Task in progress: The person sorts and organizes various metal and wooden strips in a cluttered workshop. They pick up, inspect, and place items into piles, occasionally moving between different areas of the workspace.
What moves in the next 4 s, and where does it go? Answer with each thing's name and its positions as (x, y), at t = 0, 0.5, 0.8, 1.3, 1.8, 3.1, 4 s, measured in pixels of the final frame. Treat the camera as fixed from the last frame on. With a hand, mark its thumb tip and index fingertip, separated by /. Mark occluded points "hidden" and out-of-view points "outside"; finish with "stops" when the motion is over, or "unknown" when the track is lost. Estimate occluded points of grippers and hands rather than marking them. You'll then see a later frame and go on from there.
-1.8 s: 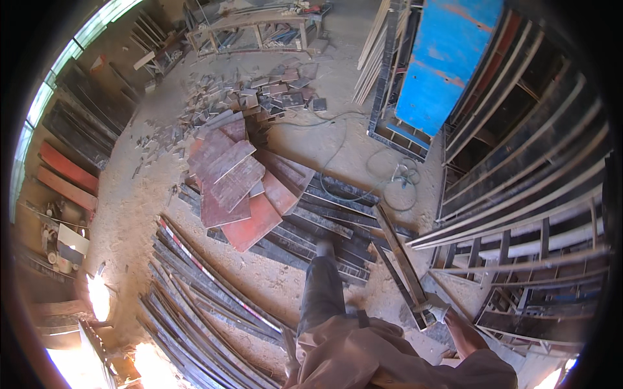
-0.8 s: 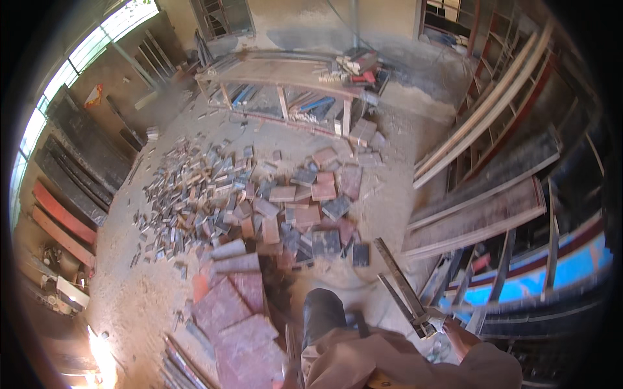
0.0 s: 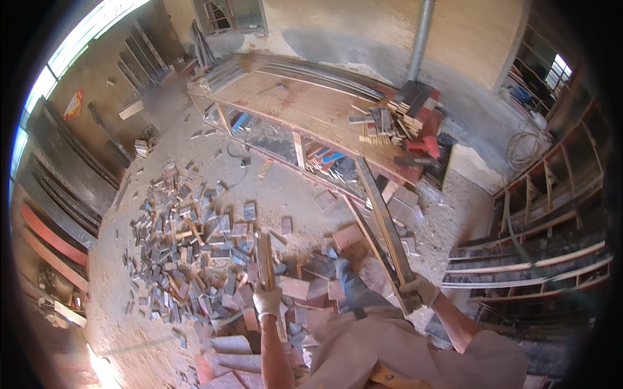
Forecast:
bundle of long wooden strips: (383, 233) (339, 128) (327, 111) (320, 95) (327, 91) (334, 89) (331, 80)
bundle of short wooden strips: (268, 277) (247, 231) (239, 211) (239, 137) (277, 111) (306, 94) (312, 87)
left hand: (275, 288)/(268, 287) (279, 275)/(273, 274) (248, 214)/(243, 214) (245, 141)/(239, 140) (275, 113)/(275, 110) (307, 93)/(309, 92) (258, 152)/(259, 155)
right hand: (401, 289)/(395, 280) (349, 162)/(353, 157) (354, 135)/(356, 132) (345, 109)/(345, 108) (348, 103)/(349, 98) (364, 111)/(370, 103) (317, 121)/(319, 123)

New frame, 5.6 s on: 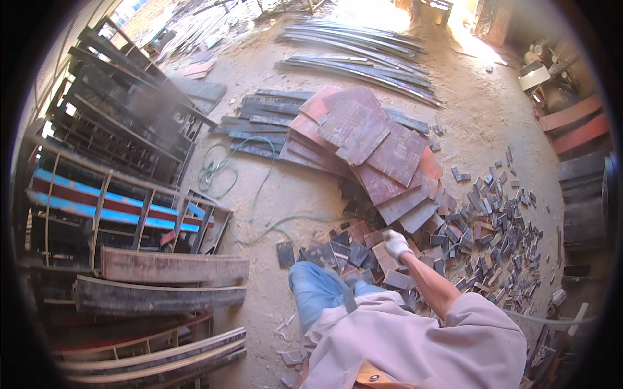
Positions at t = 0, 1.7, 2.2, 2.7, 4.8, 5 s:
left hand: (305, 331)/(301, 327) outside unknown
right hand: (387, 241)/(385, 237) (276, 81)/(281, 85) (272, 17)/(274, 19) (274, 29)/(276, 31) (329, 15)/(335, 17) (334, 23)/(343, 23)

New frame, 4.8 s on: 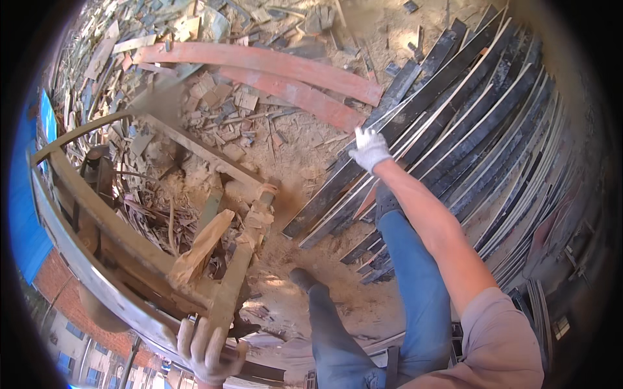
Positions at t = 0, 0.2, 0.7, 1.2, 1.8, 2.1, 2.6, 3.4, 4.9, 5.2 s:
long red plank: (265, 60) (265, 60) (265, 60) (251, 51) (270, 249) outside outside outside (198, 365) (198, 360)
short red plank: (294, 93) (285, 89) (279, 74) (275, 75) (311, 275) outside outside outside (215, 371) (222, 362)
left hand: (240, 339)/(220, 325) (247, 350)/(224, 333) (247, 350)/(224, 337) (251, 361)/(228, 352) (253, 329)/(237, 315) (310, 346)/(261, 319) outside outside (193, 368)/(195, 353) (186, 359)/(191, 343)
right hand: (354, 161)/(362, 139) (335, 133)/(343, 102) (335, 99)/(335, 67) (343, 91)/(346, 66) (415, 295)/(372, 287) outside/(414, 380) outside outside outside outside

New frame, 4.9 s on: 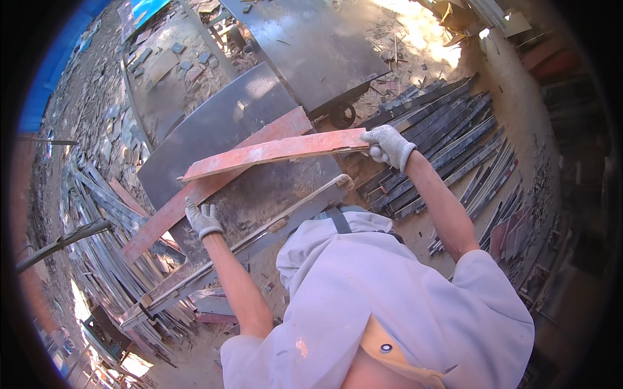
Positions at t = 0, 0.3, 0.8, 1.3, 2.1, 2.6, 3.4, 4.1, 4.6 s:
long red plank: (214, 179) (214, 179) (208, 180) (208, 180) (207, 197) (136, 238) stops
short red plank: (275, 151) (280, 157) (306, 160) (273, 177) (234, 188) (145, 240) stops
sliding metal saw table with fence: (243, 165) (243, 165) (243, 165) (243, 165) (243, 165) (243, 165) (233, 164) (234, 174) (226, 176)
left hand: (185, 199)/(187, 201) (182, 187)/(189, 190) (214, 195)/(206, 188) (196, 228)/(185, 224) (231, 194)/(236, 193) (136, 293)/(141, 299) (224, 233)/(209, 235) (294, 201)/(274, 198) (255, 263)/(241, 266)
right hand: (364, 133)/(364, 139) (370, 143)/(370, 147) (395, 142)/(394, 139) (351, 135)/(352, 125) (316, 184)/(299, 154) (187, 269)/(173, 250) (362, 171)/(349, 160) (388, 156)/(379, 149) (327, 141)/(319, 135)

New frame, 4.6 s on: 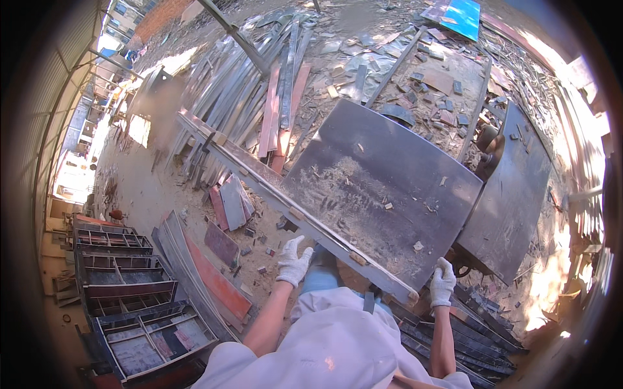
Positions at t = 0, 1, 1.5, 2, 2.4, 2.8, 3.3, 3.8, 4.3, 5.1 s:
long black plank: (359, 85) (359, 85) (335, 124) (303, 94) (314, 128) (371, 206) (381, 230) (378, 241) (384, 253) (381, 246)
sliding metal saw table with fence: (380, 194) (359, 169) (376, 176) (383, 191) (390, 186) stops
left hand: (310, 249)/(301, 236) (326, 184)/(322, 185) (333, 193)/(327, 193) (293, 133)/(296, 138) (314, 179)/(330, 187) (343, 192)/(345, 193) (357, 228)/(356, 225) (355, 225)/(360, 210) (356, 239)/(359, 216) (375, 249)/(381, 230)
right hand: (438, 268)/(440, 260) (341, 137)/(342, 125) (335, 139)/(342, 131) (333, 133)/(336, 124) (309, 171)/(320, 168) (426, 268)/(445, 269) (443, 297)/(453, 292) (444, 294)/(454, 286) (434, 306)/(455, 291) (442, 304)/(451, 282)

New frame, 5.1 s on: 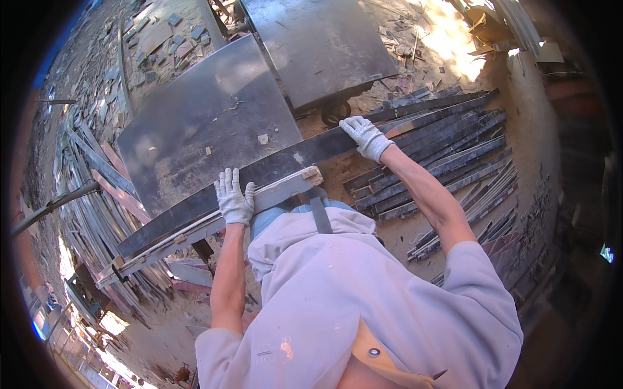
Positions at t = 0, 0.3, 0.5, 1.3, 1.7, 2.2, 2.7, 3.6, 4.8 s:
long black plank: (243, 180) (247, 178) (251, 175) (215, 193) (232, 183) (295, 221) (270, 281) (294, 271) (331, 271)
small black plank offcut: hidden hidden hidden (343, 140) (389, 238) hidden hidden hidden hidden
sliding metal saw table with fence: (209, 126) (210, 124) (206, 119) (205, 109) (205, 104) (262, 147) (255, 200) (250, 189) (294, 194)
left hand: (250, 184)/(234, 169) (244, 184)/(235, 168) (244, 181)/(235, 165) (237, 177)/(231, 164) (241, 177)/(234, 162) (272, 239)/(265, 228) (297, 269)/(290, 259) (293, 267)/(285, 257) (305, 293)/(297, 286)
right hand: (359, 143)/(340, 121) (372, 139)/(367, 111) (364, 146)/(355, 118) (361, 161)/(365, 127) (400, 249)/(395, 247) (473, 305)/(470, 301) (356, 246)/(361, 231) (398, 239)/(400, 223) (462, 364)/(460, 359)

